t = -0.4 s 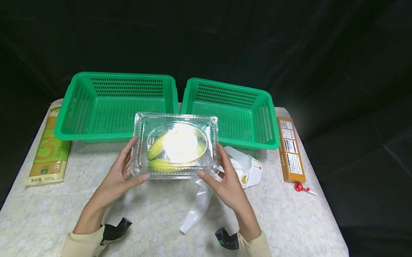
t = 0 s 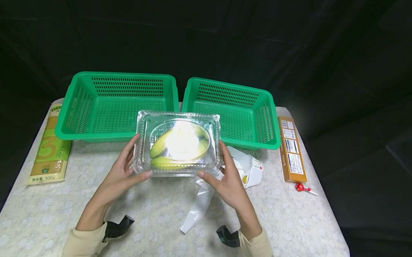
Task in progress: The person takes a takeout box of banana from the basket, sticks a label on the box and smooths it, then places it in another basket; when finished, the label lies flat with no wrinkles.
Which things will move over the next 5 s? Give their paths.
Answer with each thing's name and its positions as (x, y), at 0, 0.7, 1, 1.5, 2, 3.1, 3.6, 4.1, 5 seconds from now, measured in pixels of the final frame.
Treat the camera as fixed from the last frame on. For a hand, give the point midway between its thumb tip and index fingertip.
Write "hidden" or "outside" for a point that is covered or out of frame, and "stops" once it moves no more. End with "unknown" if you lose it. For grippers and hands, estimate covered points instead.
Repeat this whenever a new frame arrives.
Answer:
clear plastic box of bananas with label: (178, 143) (186, 140) (187, 138) (190, 136) (192, 134) (199, 131) (202, 130) (206, 129) (212, 126)
right hand: (217, 154) (223, 151) (223, 150) (226, 150) (224, 150) (230, 148) (232, 147) (236, 147) (241, 144)

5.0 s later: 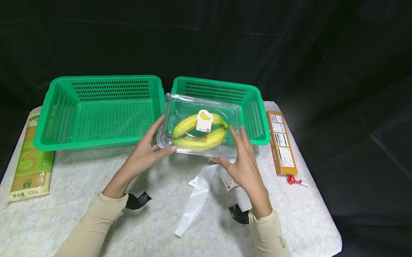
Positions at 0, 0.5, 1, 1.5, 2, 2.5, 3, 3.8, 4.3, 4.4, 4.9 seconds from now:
clear plastic box of bananas with label: (200, 126) (203, 124) (204, 120) (204, 118) (204, 115) (204, 113) (204, 113) (206, 115) stops
left hand: (179, 130) (182, 127) (183, 122) (183, 119) (184, 113) (184, 110) (186, 114) (191, 119) (193, 119) (193, 119) (196, 120)
right hand: (230, 142) (232, 139) (232, 133) (232, 129) (231, 124) stops

